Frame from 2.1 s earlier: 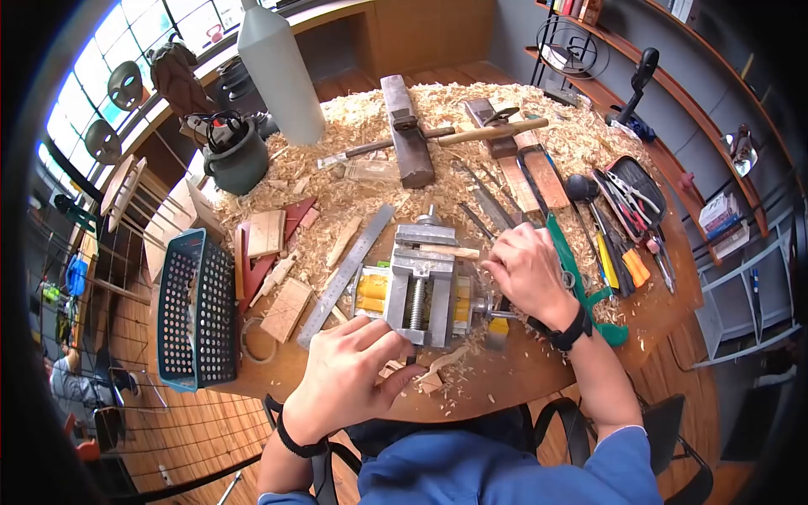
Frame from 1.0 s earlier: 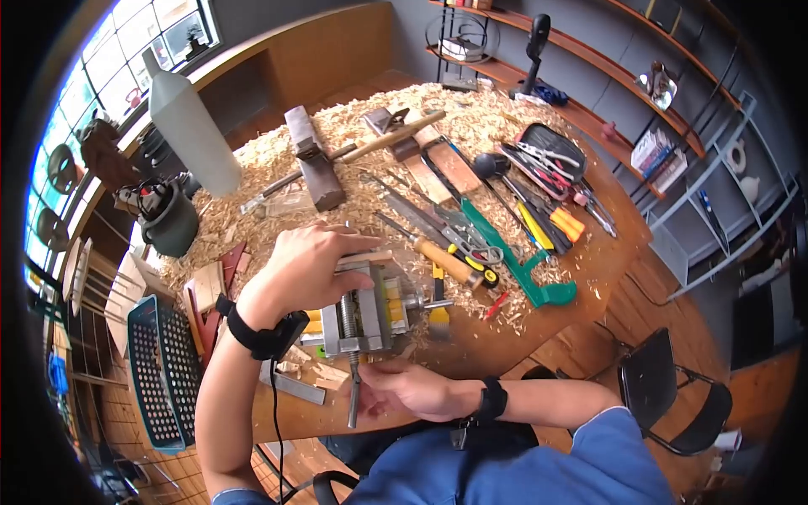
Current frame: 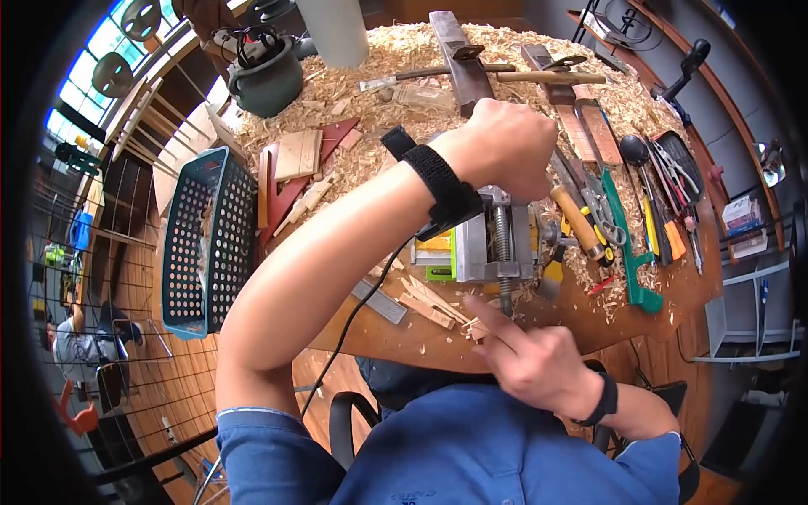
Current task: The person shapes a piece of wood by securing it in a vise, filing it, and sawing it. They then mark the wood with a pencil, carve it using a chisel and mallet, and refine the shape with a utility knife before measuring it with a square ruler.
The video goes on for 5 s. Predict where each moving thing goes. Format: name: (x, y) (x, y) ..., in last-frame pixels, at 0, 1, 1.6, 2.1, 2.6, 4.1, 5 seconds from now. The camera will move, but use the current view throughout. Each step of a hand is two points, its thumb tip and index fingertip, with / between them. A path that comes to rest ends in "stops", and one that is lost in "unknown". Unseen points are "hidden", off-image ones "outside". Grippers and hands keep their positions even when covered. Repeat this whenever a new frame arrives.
small wooden stick: (494, 141) (279, 8) outside outside (219, 50) (217, 14) (227, 15)
thin grey metal file: (552, 154) (552, 154) (552, 154) (552, 154) (552, 154) (587, 161) (591, 154)
left hand: (538, 186)/(516, 169) outside outside outside (231, 35)/outside (205, 20)/outside (233, 1)/outside
right hand: (491, 354)/(505, 351) (574, 314)/(577, 315) (694, 193)/(695, 197) (688, 191)/(685, 185) (676, 199)/(677, 195) (651, 199)/(646, 187) (616, 235)/(619, 220)

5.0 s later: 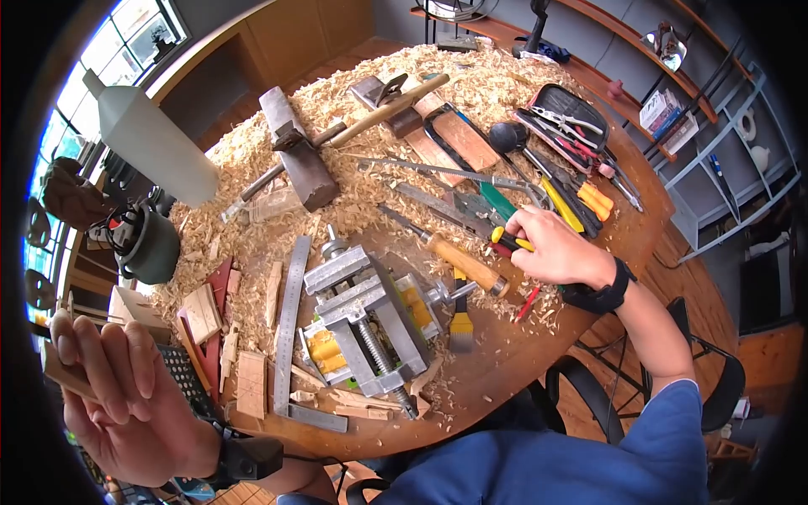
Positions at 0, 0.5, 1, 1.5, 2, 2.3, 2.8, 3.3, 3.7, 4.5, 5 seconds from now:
small wooden stick: (71, 375) (84, 312) (200, 249) (195, 283) (212, 236) (226, 238) (249, 237) (246, 226) (272, 237) (298, 228) (293, 228)
file with yellow and black handle: (473, 223) (510, 235) (485, 242) (466, 187) (351, 235) (351, 236) (352, 243) (354, 254) (361, 242) (382, 230) (376, 235)
left hand: (66, 376)/(66, 333) (78, 343)/(87, 265) (155, 260)/(232, 234) (151, 301)/(236, 293) (220, 225)/(237, 222) (242, 226)/(230, 222) (281, 242)/(241, 226) (275, 228)/(246, 213) (295, 243)/(265, 220) (328, 238)/(301, 214) (318, 234)/(292, 215)
right hand: (517, 251)/(515, 230) (560, 257)/(529, 279) (543, 302)/(539, 299) (534, 286)/(532, 281) (479, 356)/(439, 313) (465, 366)/(433, 314) (464, 386)/(432, 326) (445, 392)/(416, 328) (443, 375)/(415, 313) (454, 365)/(431, 304) (451, 362)/(423, 303)

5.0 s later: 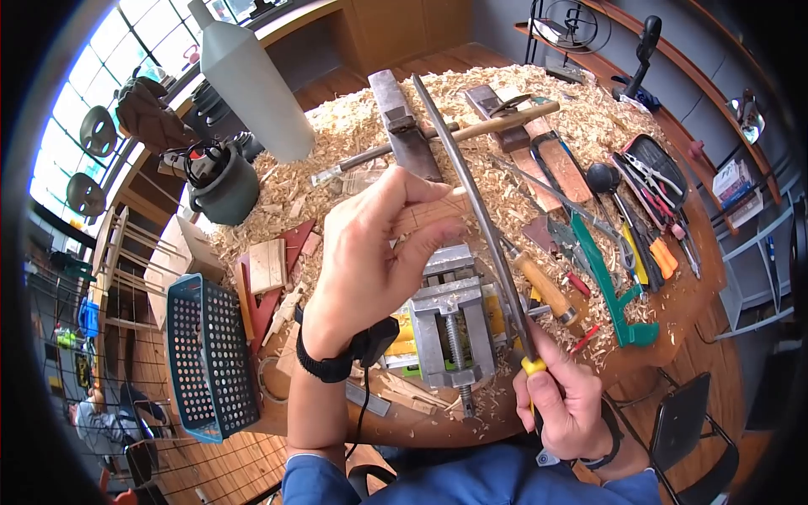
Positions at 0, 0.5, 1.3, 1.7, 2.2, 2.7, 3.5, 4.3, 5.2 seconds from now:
small wooden stick: (427, 212) (454, 234) (446, 229) (411, 211) (423, 225) (413, 210) (447, 239) (417, 214) (434, 222)
file with yellow and black handle: (492, 240) (504, 234) (500, 232) (478, 231) (484, 236) (485, 240) (501, 223) (487, 232) (494, 221)
left hand: (449, 225)/(428, 200) (472, 246)/(453, 216) (468, 241)/(446, 216) (438, 221)/(413, 197) (444, 244)/(419, 215) (436, 227)/(412, 208) (463, 255)/(441, 228) (434, 232)/(411, 209) (458, 243)/(432, 218)

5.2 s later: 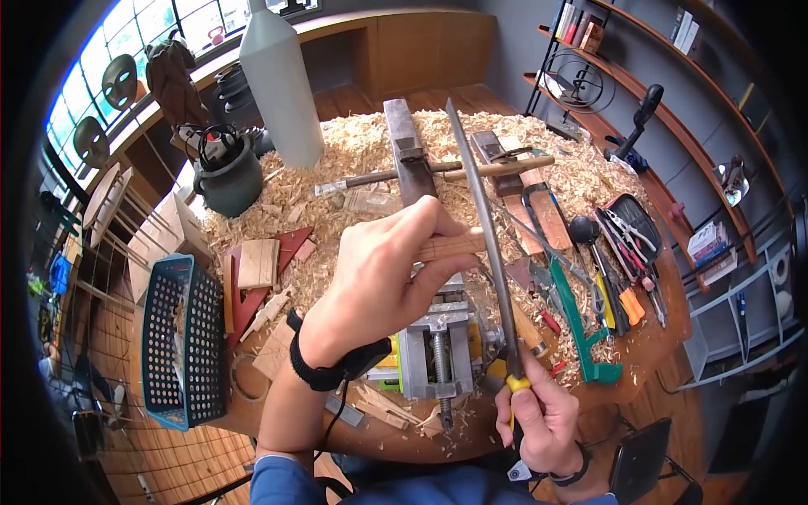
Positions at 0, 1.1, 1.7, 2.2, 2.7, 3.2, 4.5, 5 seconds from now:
small wooden stick: (449, 245) (471, 267) (470, 266) (468, 267) (440, 241) (471, 271) (451, 254) (456, 250)
left hand: (467, 265)/(449, 241) (475, 277)/(460, 255) (477, 279)/(463, 256) (479, 284)/(468, 259) (453, 256)/(438, 236) (480, 287)/(469, 263) (464, 272)/(458, 248) (463, 264)/(458, 238)

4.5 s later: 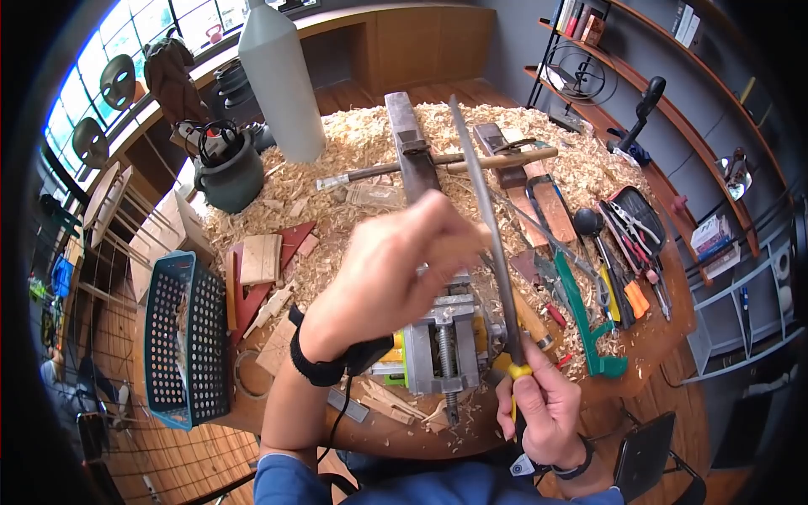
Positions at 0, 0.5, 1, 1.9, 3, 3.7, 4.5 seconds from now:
small wooden stick: (457, 245) (462, 241) (463, 252) (459, 252) (446, 233) (460, 253) (465, 257)
left hand: (470, 263)/(464, 238) (469, 255)/(463, 229) (470, 263)/(466, 244) (464, 260)/(455, 236) (460, 251)/(447, 229) (465, 261)/(452, 240) (472, 271)/(471, 248)

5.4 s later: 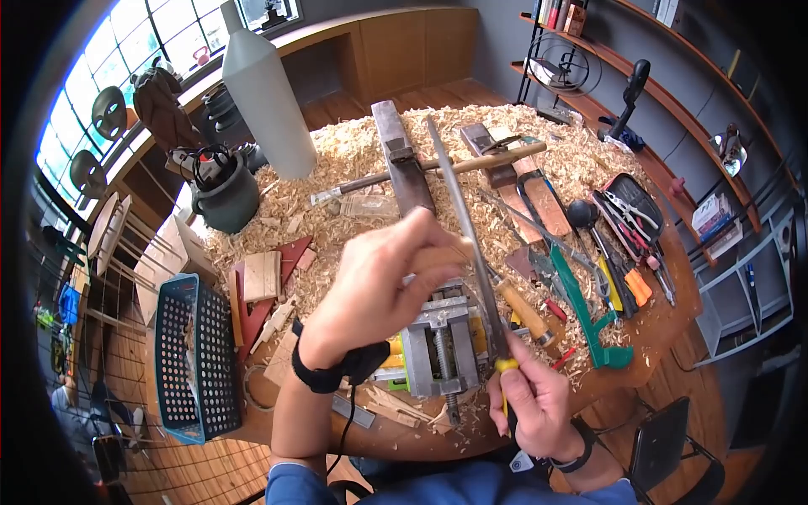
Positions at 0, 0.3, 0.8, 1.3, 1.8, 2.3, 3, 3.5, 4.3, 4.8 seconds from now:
small wooden stick: (441, 256) (449, 260) (423, 241) (454, 265) (434, 250) (424, 233) (416, 231) (442, 256) (427, 241) (426, 238)
left hand: (453, 272)/(444, 249) (459, 273)/(451, 253) (436, 255)/(424, 234) (457, 280)/(449, 256) (444, 267)/(433, 245) (434, 246)/(424, 228) (426, 242)/(412, 221) (446, 267)/(435, 247) (434, 252)/(424, 235) (441, 253)/(425, 235)

